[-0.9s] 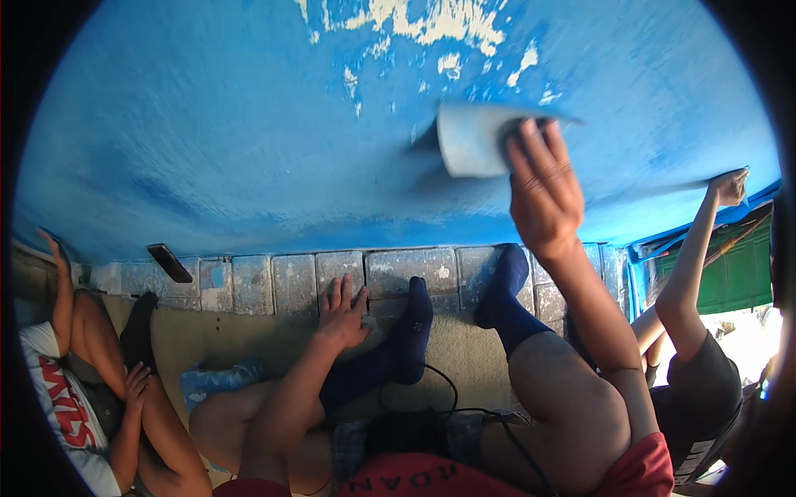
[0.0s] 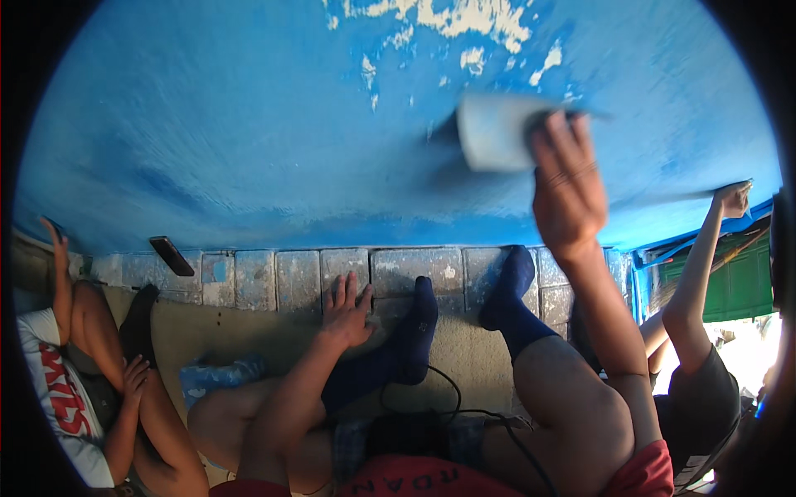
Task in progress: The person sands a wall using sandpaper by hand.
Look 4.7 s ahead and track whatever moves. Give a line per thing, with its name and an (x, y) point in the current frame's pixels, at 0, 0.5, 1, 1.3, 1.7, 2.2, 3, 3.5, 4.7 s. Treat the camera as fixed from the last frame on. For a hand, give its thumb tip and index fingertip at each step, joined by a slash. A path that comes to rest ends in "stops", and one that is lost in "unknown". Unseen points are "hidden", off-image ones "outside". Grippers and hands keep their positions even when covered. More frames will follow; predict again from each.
gray sandpaper sheet: (517, 132) (453, 176) (472, 122) (442, 143) (438, 147) (530, 45) (459, 118) (445, 132) (451, 141)
right hand: (534, 167)/(519, 141) (500, 184)/(481, 165) (507, 160)/(490, 134) (478, 172)/(462, 148) (488, 164)/(467, 139) (525, 114)/(516, 78) (510, 139)/(500, 109) (493, 165)/(475, 136) (500, 171)/(474, 146)

